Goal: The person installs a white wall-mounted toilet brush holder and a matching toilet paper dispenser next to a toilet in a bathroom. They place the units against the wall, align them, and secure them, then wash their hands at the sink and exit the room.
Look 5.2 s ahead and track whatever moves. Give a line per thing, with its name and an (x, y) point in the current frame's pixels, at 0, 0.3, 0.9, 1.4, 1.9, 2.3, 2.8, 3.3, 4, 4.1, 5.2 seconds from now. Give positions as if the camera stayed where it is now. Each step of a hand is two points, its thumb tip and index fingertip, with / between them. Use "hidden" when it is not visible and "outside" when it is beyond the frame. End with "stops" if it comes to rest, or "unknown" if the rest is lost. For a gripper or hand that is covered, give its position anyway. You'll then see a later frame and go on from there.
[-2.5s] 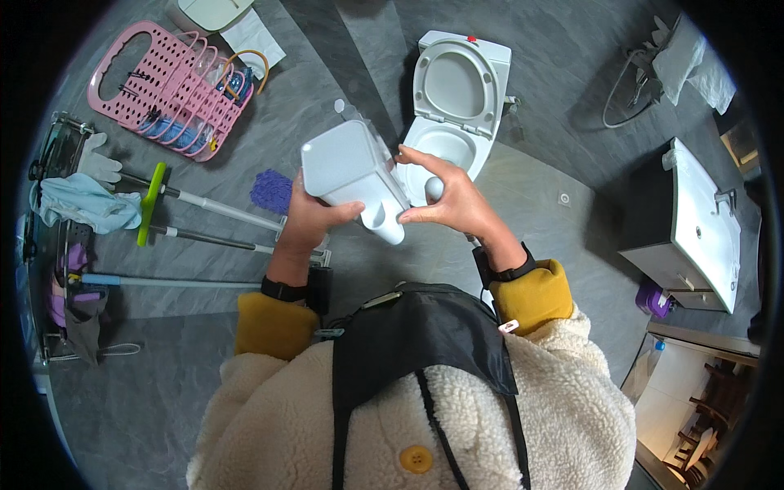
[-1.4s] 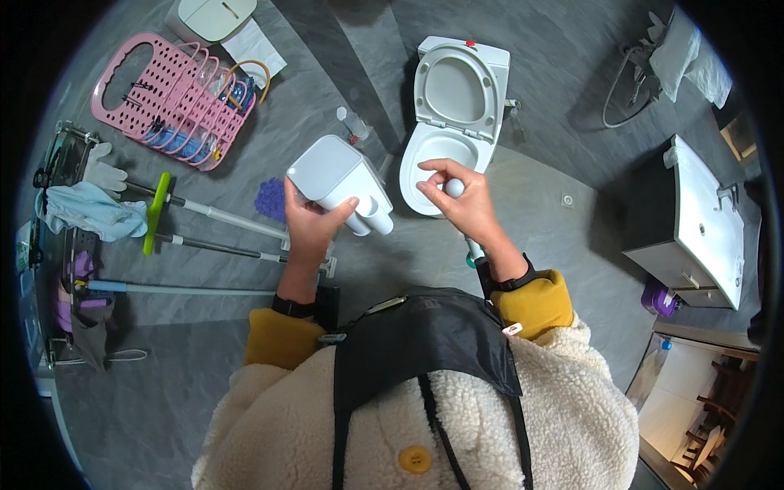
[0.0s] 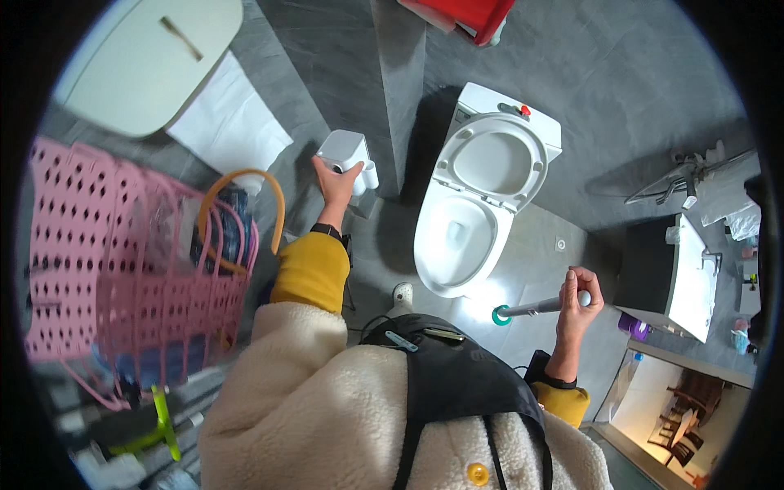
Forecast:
white toilet brush holder box: (347, 158) (348, 154) (320, 150) (340, 119) (343, 123) (358, 168) (348, 176) (326, 163) (352, 161) (352, 160) (357, 152)
toilet brush with green head: (540, 306) (543, 307) (547, 309) (548, 312) (548, 312) (544, 313) (535, 304) (516, 298) (517, 297) (517, 297) (513, 292)
left hand: (363, 164)/(328, 153) (362, 160)/(328, 154) (334, 156)/(300, 154) (354, 127)/(320, 121) (357, 132)/(322, 126) (370, 174)/(336, 168) (357, 181)/(323, 179) (337, 168)/(307, 164) (363, 166)/(335, 161) (363, 166)/(335, 160) (371, 160)/(342, 154)
right hand: (569, 273)/(568, 275) (575, 272)/(574, 274) (580, 279)/(579, 280) (584, 284)/(583, 285) (583, 286)/(582, 286) (575, 290)/(573, 292) (564, 288)/(562, 289) (540, 285)/(538, 288) (541, 287)/(540, 289) (541, 287)/(539, 288) (538, 281)/(538, 283)

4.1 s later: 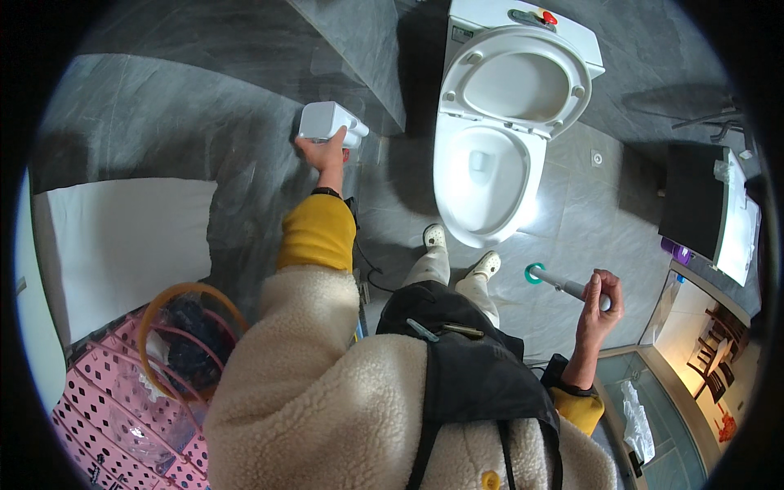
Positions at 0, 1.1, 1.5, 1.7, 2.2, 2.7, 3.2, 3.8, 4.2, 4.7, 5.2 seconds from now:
white toilet brush holder box: (330, 124) (334, 110) (308, 111) (309, 111) (310, 119) (310, 117) (318, 137) (491, 272) (537, 309) (555, 353) (571, 314)
toilet brush with green head: (567, 287) (563, 281) (560, 279) (558, 278) (555, 276) (557, 274) (556, 271) (551, 302) (602, 322) (606, 346) (591, 349)
clear adhesive mount with printed backing: hidden hidden hidden hidden hidden hidden hidden (514, 245) (547, 283) (572, 322) (565, 286)
left hand: (346, 127)/(308, 129) (354, 115)/(316, 119) (325, 115)/(290, 123) (327, 115)/(291, 124) (325, 122)/(293, 127) (324, 119)/(292, 123) (330, 137)/(298, 143) (508, 297)/(462, 266) (531, 341)/(497, 311) (551, 363)/(559, 326) (565, 317)/(547, 297)
right hand: (596, 275)/(594, 275) (593, 269)/(593, 269) (591, 267)/(590, 268) (591, 266)/(590, 269) (585, 268)/(583, 269) (584, 266)/(583, 267) (574, 260)/(574, 261) (525, 298)/(540, 270) (564, 319)/(581, 311) (585, 340)/(598, 328) (548, 358)/(619, 299)

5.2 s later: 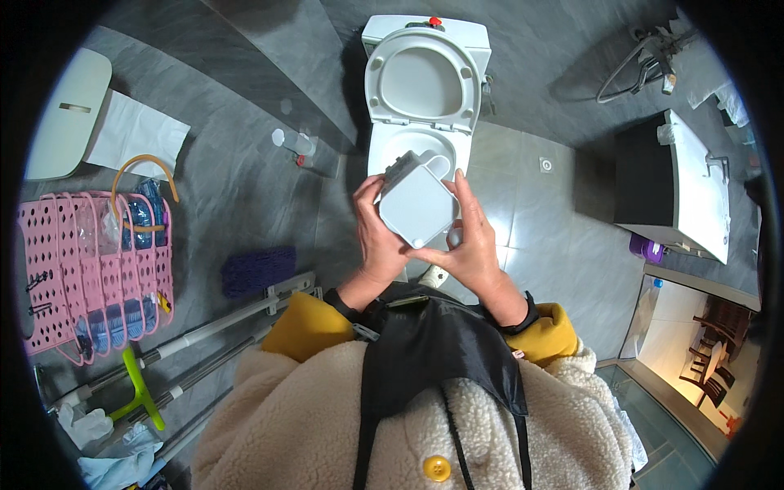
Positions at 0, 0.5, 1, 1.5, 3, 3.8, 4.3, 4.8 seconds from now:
white toilet brush holder box: (416, 201) (458, 205) (450, 222) (436, 222) (462, 230) (494, 242) (504, 253) (534, 313)
toilet brush with green head: (453, 239) (490, 236) (483, 246) (472, 248) (490, 276) (530, 272) (541, 286) (578, 322)
clear adhesive mount with printed backing: (396, 168) hidden hidden hidden (424, 224) (464, 220) (474, 229) (513, 285)
left hand: (428, 221)/(382, 180) (412, 198)/(422, 181) (426, 199)/(438, 178) (410, 210)/(420, 183) (427, 265)/(450, 189) (456, 245)/(473, 199) (466, 249)/(475, 210) (487, 316)/(505, 259)
right hand: (408, 255)/(458, 172) (449, 239)/(483, 180) (449, 254)/(471, 191) (437, 256)/(455, 193) (472, 270)/(498, 199) (486, 277)/(518, 213) (497, 291)/(534, 228) (515, 364)/(556, 323)

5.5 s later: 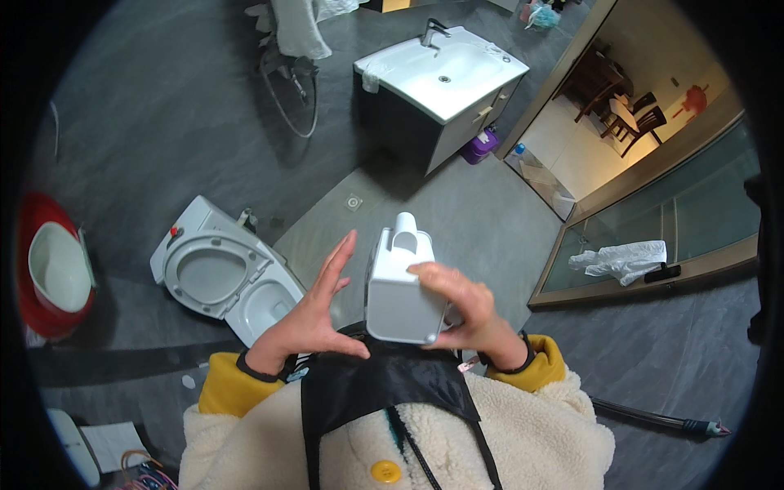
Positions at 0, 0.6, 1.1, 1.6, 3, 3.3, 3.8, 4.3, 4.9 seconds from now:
white toilet brush holder box: (403, 284) (408, 90) (447, 82) (453, 86) (451, 85) (451, 83) (454, 84) (452, 104) (347, 264)
toilet brush with green head: (452, 317) (463, 91) (499, 110) (499, 109) (487, 112) (486, 108) (483, 112) (502, 103) (398, 240)
clear adhesive mount with printed backing: (369, 274) (420, 123) (434, 85) (438, 93) (420, 103) (414, 102) (415, 89) stops
left hand: (372, 350)/(358, 240) (413, 112)/(396, 75) (452, 97)/(437, 81) (442, 89)/(436, 92) (413, 92)/(420, 98) (410, 98)/(403, 99) (454, 99)/(445, 79) (450, 117)/(438, 90) (404, 236)/(384, 230)
right hand: (418, 336)/(420, 276) (431, 96)/(439, 65) (450, 79)/(454, 69) (456, 86)/(459, 78) (455, 85)/(460, 78) (456, 83)/(462, 74) (457, 83)/(464, 77) (463, 117)/(450, 86) (385, 267)/(353, 223)

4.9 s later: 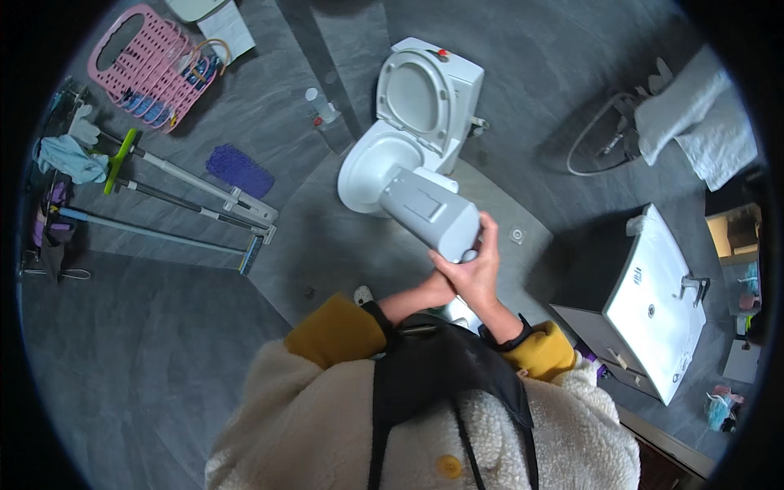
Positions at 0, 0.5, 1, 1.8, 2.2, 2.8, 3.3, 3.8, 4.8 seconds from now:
white toilet brush holder box: (430, 212) (340, 161) (357, 113) (388, 104) (388, 97) (390, 99) (385, 114) (388, 100) (392, 102)
toilet brush with green head: (467, 267) (256, 227) (239, 196) (255, 180) (260, 174) (268, 167) (268, 173) stops
left hand: (474, 275)/(479, 254) (268, 218)/(266, 219) (247, 192)/(246, 191) (262, 183)/(261, 182) (262, 178)/(262, 177) (269, 172)/(269, 171) (269, 179)/(270, 177) stops
right hand: (432, 252)/(475, 213) (338, 181)/(368, 155) (351, 126)/(372, 109) (381, 110)/(397, 102) (386, 104)/(397, 92) (387, 106)/(397, 94) (387, 116)/(395, 107) (383, 106)/(399, 95) (390, 107)/(401, 95)

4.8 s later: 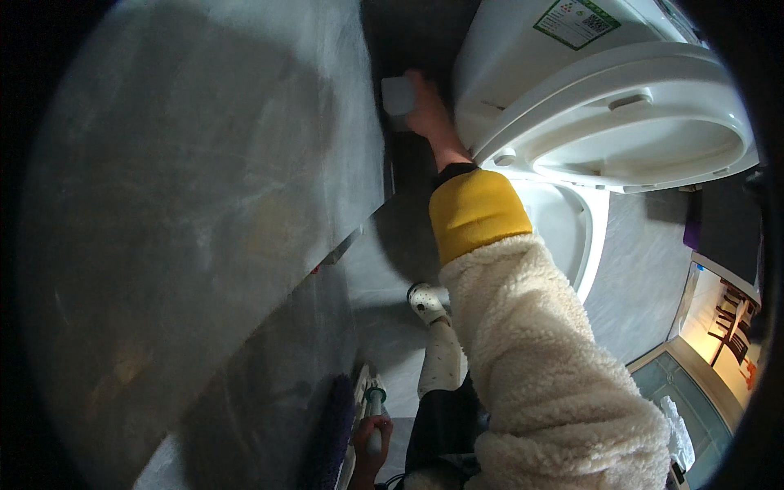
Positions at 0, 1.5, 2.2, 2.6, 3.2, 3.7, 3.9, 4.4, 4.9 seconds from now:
white toilet brush holder box: (399, 99) (412, 127) (416, 162) (451, 205) (466, 230) (474, 232) (478, 230) (451, 222) (415, 129)
toilet brush with green head: (375, 419) (381, 416) (387, 422) (386, 407) (381, 394) (386, 394) (388, 392) (388, 391) (382, 388)
left hand: (391, 425)/(386, 422) (396, 424)/(391, 422) (403, 424)/(398, 421) (403, 413)/(399, 411) (399, 400)/(394, 398) (405, 400)/(400, 396) (408, 399)/(402, 396) (407, 397)/(402, 394) (400, 396)/(396, 392)
right hand: (406, 112)/(407, 74) (413, 135)/(422, 103) (416, 194)/(440, 147) (461, 258)/(501, 199) (500, 287)/(513, 206) (511, 289)/(517, 206) (516, 288)/(522, 206) (472, 266)/(487, 194) (415, 151)/(435, 107)

